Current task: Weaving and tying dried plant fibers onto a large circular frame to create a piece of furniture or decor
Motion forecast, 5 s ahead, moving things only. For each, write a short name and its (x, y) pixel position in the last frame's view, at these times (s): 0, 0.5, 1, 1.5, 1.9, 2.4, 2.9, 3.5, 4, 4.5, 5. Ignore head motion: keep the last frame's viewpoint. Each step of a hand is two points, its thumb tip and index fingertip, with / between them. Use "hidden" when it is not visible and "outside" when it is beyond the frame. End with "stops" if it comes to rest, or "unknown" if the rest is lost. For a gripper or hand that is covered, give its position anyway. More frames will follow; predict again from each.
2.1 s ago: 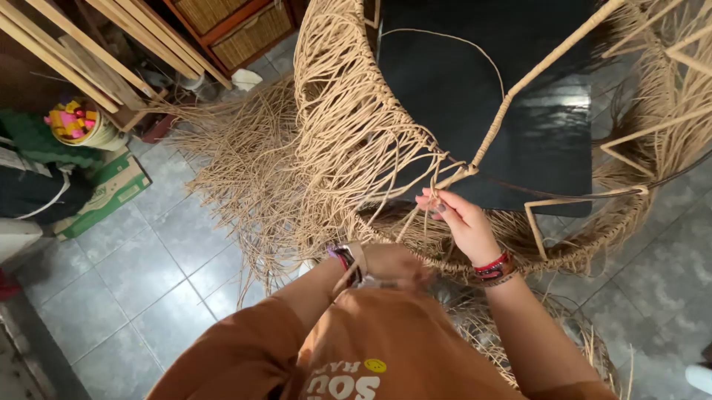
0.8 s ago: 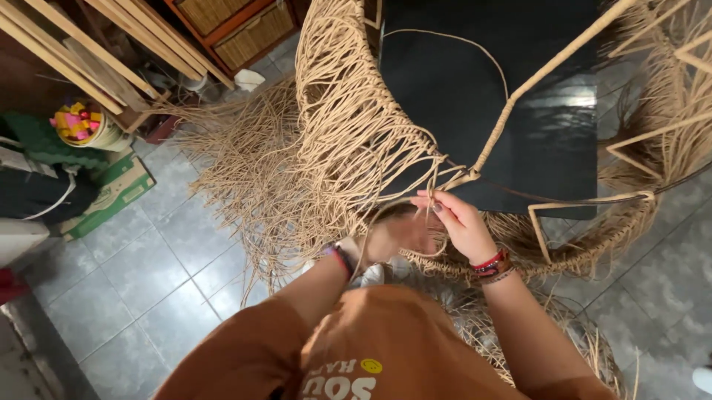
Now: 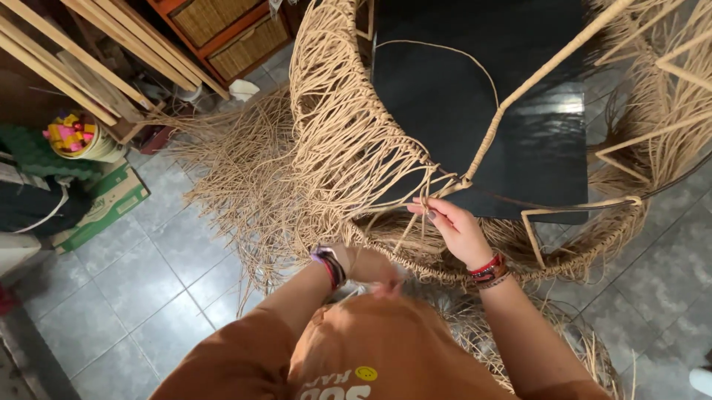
long tan fiber strand: (423, 208) (423, 206) (424, 205) (423, 189) (447, 177) (440, 172) (421, 178) (403, 186) (368, 193) hidden hidden
left hand: (389, 290)/(400, 294) (398, 271)/(392, 274) (399, 275)/(391, 276) (410, 198)/(423, 187) (447, 151)/(449, 149) (449, 113)/(450, 117) (419, 138)/(437, 136) (412, 202)/(419, 177) (319, 213)/(316, 202) (399, 288)/(400, 278) outside
right hand: (429, 212)/(415, 199) (424, 211)/(415, 194) (424, 213)/(414, 198) (423, 204)/(411, 205) (450, 205)/(434, 209) (437, 226)/(422, 229) (420, 240)/(409, 240) (437, 170)/(441, 166) (421, 171)/(429, 159) (438, 325)/(456, 302) outside

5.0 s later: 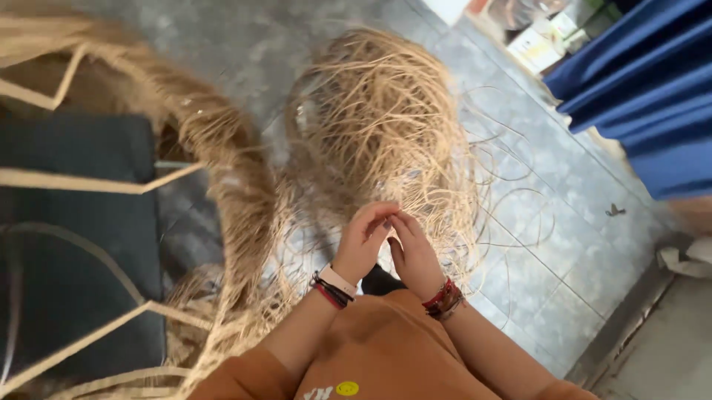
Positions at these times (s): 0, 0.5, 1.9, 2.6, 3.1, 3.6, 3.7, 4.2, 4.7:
long tan fiber strand: hidden (440, 169) (513, 306) (642, 370) (620, 287) outside outside (620, 276) (699, 373)
left hand: (388, 223)/(399, 208) (413, 172)/(418, 160) (468, 383)/(484, 398) (637, 292)/(655, 303) (575, 273)/(607, 270) (677, 160)/(680, 168) (658, 122)/outside (571, 266)/(585, 258) (584, 219)/(573, 213)
right hand: (391, 239)/(387, 219) (432, 167)/(437, 166) (516, 289)/(515, 294) (626, 367)/(616, 357) (627, 284)/(622, 291) outside outside (667, 282)/(641, 287) (706, 388)/(696, 365)

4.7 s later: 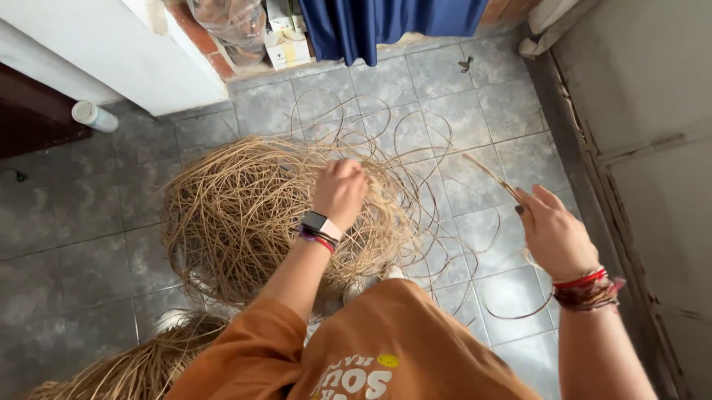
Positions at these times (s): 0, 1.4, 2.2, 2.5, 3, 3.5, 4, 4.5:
long tan fiber strand: (518, 202) (467, 213) (429, 209) (465, 201) (459, 186) (463, 181) (451, 190) (477, 197)
left hand: (367, 182)/(360, 184) (394, 201)/(387, 209) (414, 209)/(415, 216) (354, 177)/(358, 181) (332, 164)/(330, 171) (343, 149)/(343, 155) (359, 160)/(361, 159) (339, 159)/(332, 178)
right hand: (527, 211)/(518, 195) (503, 199)/(482, 176) (444, 211)/(431, 205) (520, 196)/(510, 196) (508, 192)/(505, 193) (503, 195)/(495, 193) (475, 200)/(472, 198) (519, 201)/(497, 206)

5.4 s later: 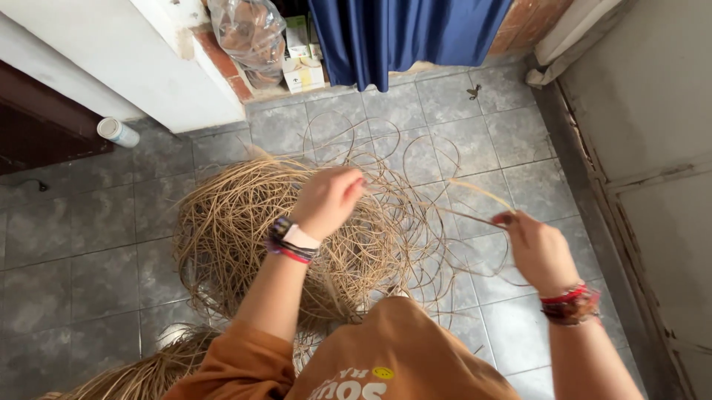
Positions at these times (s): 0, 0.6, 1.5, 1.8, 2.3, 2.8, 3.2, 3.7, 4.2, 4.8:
long tan fiber strand: (473, 218) (461, 220) (452, 254) (448, 247) (454, 240) (486, 240) (481, 207) (464, 241) (471, 247) (518, 191)
left hand: (362, 185)/(364, 188) (383, 197)/(391, 190) (402, 190)/(424, 184) (433, 213)/(453, 193) (397, 188)/(419, 198) (394, 217)/(371, 251) (409, 244)/(413, 244) (464, 269)/(459, 262) (459, 273)/(459, 267) (500, 246)/(481, 224)
right hand: (504, 223)/(502, 225) (484, 227)/(474, 226) (472, 249)/(456, 258) (455, 251)/(441, 257) (483, 265)/(472, 263) (544, 262)/(544, 259) (521, 199)/(526, 207) (472, 235)/(467, 234) (482, 241)/(470, 247) (488, 241)/(491, 240)

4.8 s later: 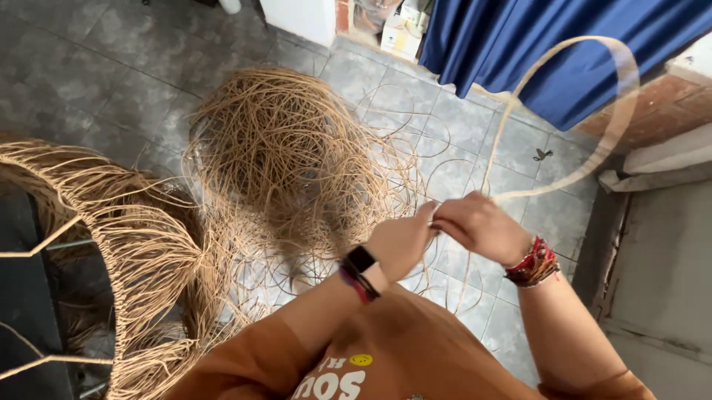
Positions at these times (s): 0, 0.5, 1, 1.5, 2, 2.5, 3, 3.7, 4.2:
long tan fiber strand: (484, 194) (409, 222) (442, 214) (395, 200) (226, 260) outside outside outside outside
left hand: (434, 231)/(433, 206) (392, 222)/(394, 226) (393, 249)/(373, 193) (303, 253)/(295, 251) (223, 305)/(230, 297) outside outside outside outside
right hand: (428, 223)/(433, 226) (406, 240)/(395, 207) (454, 217)/(447, 215) (431, 198)/(440, 201) (256, 234)/(236, 228) (96, 320)/(112, 331) (61, 348)/(85, 353) outside outside

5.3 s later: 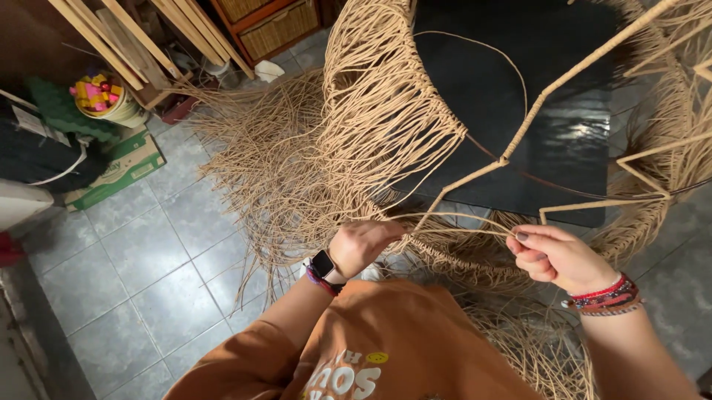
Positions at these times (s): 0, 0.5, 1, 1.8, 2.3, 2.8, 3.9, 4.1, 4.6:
long tan fiber strand: (456, 216) (474, 181) (465, 141) (479, 168) (466, 179) (457, 185) (453, 184) stops
left hand: (394, 237)/(403, 232) (410, 272)/(389, 278) (461, 167)/(469, 136) (470, 170)/(469, 167) (458, 210)/(448, 209) (457, 227)/(466, 235) (449, 263)/(453, 279) (420, 278)/(414, 282) (423, 259)/(411, 267)
right hand: (520, 238)/(512, 250) (527, 192)/(516, 192) (485, 132)/(483, 135) (476, 196)/(484, 181) (477, 191)/(469, 192) (463, 184)/(461, 182) (463, 188)/(453, 174) (464, 190)/(450, 174) (454, 192)/(442, 178)

